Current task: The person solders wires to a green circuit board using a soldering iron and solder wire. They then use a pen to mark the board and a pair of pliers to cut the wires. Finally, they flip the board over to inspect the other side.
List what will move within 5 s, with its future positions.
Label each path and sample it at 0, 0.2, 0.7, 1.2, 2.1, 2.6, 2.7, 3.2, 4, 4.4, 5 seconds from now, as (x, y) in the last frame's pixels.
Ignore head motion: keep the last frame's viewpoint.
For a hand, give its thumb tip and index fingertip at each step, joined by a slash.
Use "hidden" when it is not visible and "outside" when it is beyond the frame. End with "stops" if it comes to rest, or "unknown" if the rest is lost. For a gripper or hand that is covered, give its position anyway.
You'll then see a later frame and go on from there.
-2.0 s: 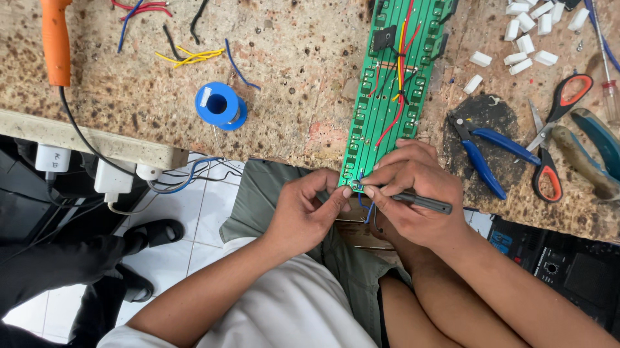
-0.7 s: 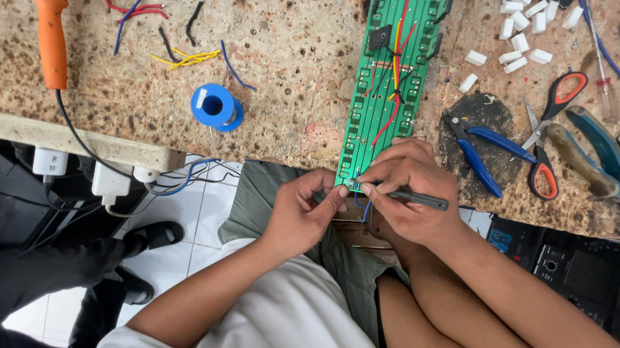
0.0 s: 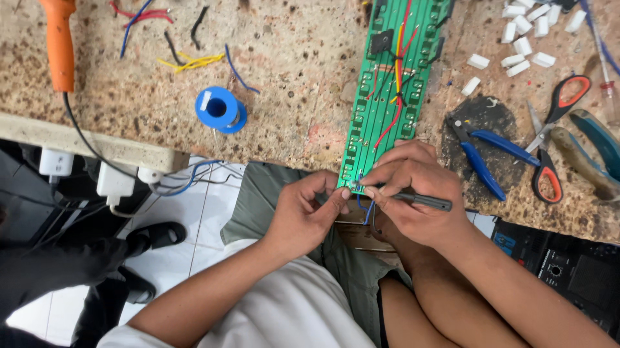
long green circuit board: (391, 89) (388, 91) (392, 88) (388, 91) (396, 78) (391, 70) stops
orange-handled soldering iron: (60, 34) (60, 34) (60, 34) (60, 34) (60, 34) (60, 34) (60, 34) (52, 8) (391, 229) (479, 232) (537, 243)
dark pen-like tweezers: (415, 198) (414, 197) (416, 197) (415, 197) (493, 185) (494, 117) (495, 121) (491, 136) stops
left hand: (347, 190)/(341, 207) (346, 191)/(338, 207) (348, 190)/(340, 206) (347, 191)/(342, 207) (352, 170)/(320, 203) (294, 184)/(300, 184) (214, 151)/(219, 149) (61, 38)/(47, 47) (360, 281)/(341, 257) (358, 263)/(364, 242) (287, 211)/(295, 199)
right hand: (366, 190)/(386, 198) (365, 189)/(384, 197) (366, 188)/(387, 196) (367, 193)/(386, 199) (440, 178)/(457, 178) (479, 138)/(511, 102) (479, 138)/(510, 102) (539, 147)/(595, 121) (384, 283)/(374, 268) (431, 249)/(438, 236) (525, 266)/(492, 241)

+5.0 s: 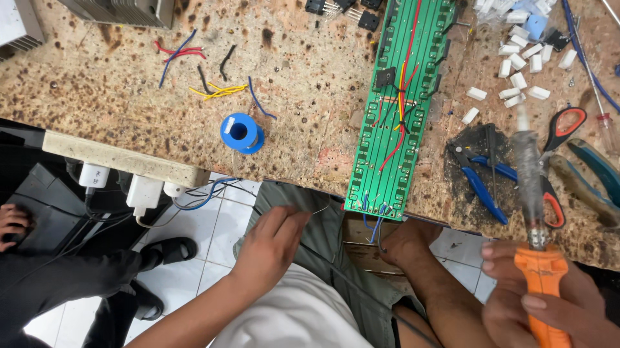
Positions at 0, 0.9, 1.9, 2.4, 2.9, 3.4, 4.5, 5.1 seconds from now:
orange-handled soldering iron: (541, 266) (393, 218) (491, 294) (449, 293) (439, 287) (433, 293) stops
thin piece of solder wire: (320, 209) (360, 252) (334, 212) (333, 212) (332, 211) (333, 213) (347, 208) (350, 207)
left hand: (299, 226)/(306, 214) (334, 262)/(341, 258) (322, 219)/(324, 213) (327, 215)/(329, 217) (326, 215)/(327, 217) (329, 215)/(331, 217) (340, 209)/(343, 209) (342, 211)/(346, 208)
right hand: (529, 288)/(496, 263) (380, 280)/(389, 263) outside/(487, 314) (469, 330)/(447, 314) (459, 320)/(438, 307) (449, 337)/(436, 317) (440, 334)/(435, 314) (443, 329)/(433, 316)

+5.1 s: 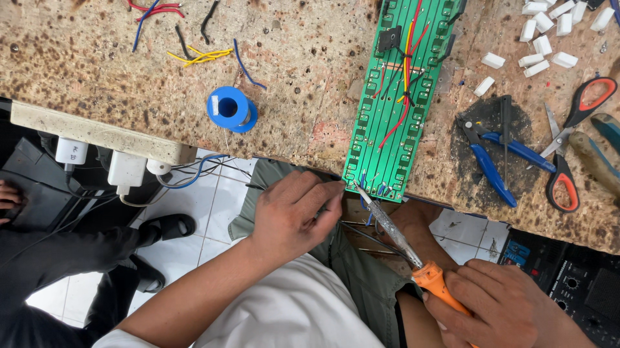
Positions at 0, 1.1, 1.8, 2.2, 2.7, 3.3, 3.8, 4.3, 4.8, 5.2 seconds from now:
orange-handled soldering iron: (428, 276) (431, 277) (436, 249) (412, 215) (403, 195) (404, 193) (406, 193) (408, 193) (407, 193) (434, 223)
thin piece of solder wire: (346, 187) (318, 213) hidden hidden hidden hidden hidden hidden hidden hidden
left hand: (337, 191)/(342, 188) (336, 197)/(319, 213) (348, 191)/(341, 189) (348, 186)/(340, 192) (350, 191)/(346, 191) (349, 189)/(350, 190) (351, 189)/(352, 194) (357, 196)/(356, 197) (360, 190)/(350, 204) (359, 190)/(358, 206)
right hand: (441, 314)/(431, 300) (446, 314)/(436, 303) (436, 282)/(428, 268) (410, 255)/(403, 240) (403, 231)/(396, 219) (405, 230)/(399, 218) (406, 229)/(398, 218) (407, 227)/(401, 217) (405, 228)/(400, 220) (441, 278)/(426, 249)

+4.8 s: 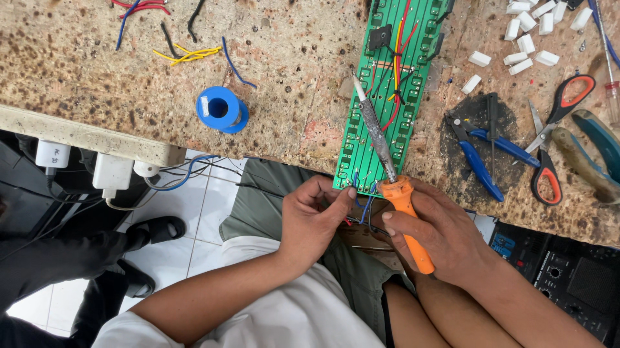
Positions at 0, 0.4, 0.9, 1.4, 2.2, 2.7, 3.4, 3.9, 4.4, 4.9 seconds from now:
orange-handled soldering iron: (397, 191) (424, 221) (457, 253) (455, 250) (459, 237) (458, 229) (470, 234) (526, 226) (535, 231) (540, 228)
left hand: (351, 190)/(342, 204) (350, 190)/(350, 205) (348, 193)/(352, 202) (348, 192)/(352, 202) (347, 191)/(351, 205) (347, 190)/(346, 205) (347, 188)/(341, 208) (347, 188)/(346, 206) (347, 187)/(348, 204) (339, 195)/(348, 202)
right hand: (396, 226)/(391, 218) (432, 275)/(417, 247) (496, 283)/(465, 282) (495, 278)/(466, 277) (502, 256)/(476, 256) (504, 251)/(480, 258) (524, 256)/(490, 250) (584, 265)/(542, 260) (591, 275)/(548, 265) (589, 279)/(545, 262)

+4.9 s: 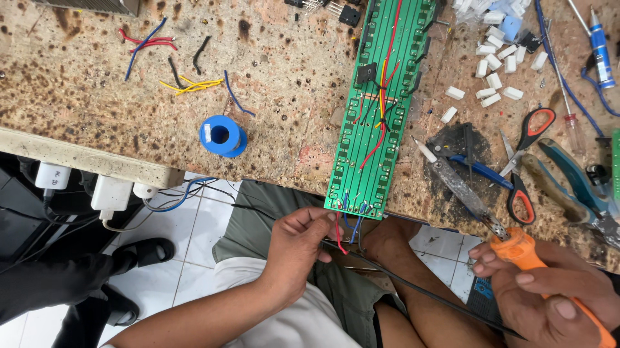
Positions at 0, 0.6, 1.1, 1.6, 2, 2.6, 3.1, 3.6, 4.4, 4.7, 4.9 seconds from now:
long green circuit board: (378, 99) (378, 99) (378, 99) (378, 99) (378, 99) (382, 102) (369, 109) (354, 92) (352, 88) (353, 76) (353, 77)
orange-handled soldering iron: (513, 246) (323, 231) (11, 120) (49, 23) (68, 34) stops
short red wire: (338, 235) (336, 240) (334, 245) (334, 245) (334, 245) (347, 245) (341, 259) (376, 278) (377, 246) (382, 240) (379, 232)
left hand: (331, 217)/(340, 223) (314, 319)/(336, 282) (77, 165)/(85, 164) (69, 60)/(54, 70) (89, 88)/(66, 81) (356, 172)/(342, 131) (405, 145)/(352, 116) (375, 199)/(379, 158) (325, 160)/(428, 73) (325, 151)/(419, 75) (330, 159)/(415, 71)
right hand: (557, 293)/(519, 279) (335, 287)/(314, 259) (320, 299)/(293, 282) (375, 286)/(366, 253) (450, 223)/(454, 190) (389, 200)/(420, 147) (377, 214)/(415, 154) (428, 264)/(429, 230) (371, 270)/(360, 260) (368, 268)/(357, 260) (369, 255)/(364, 249)

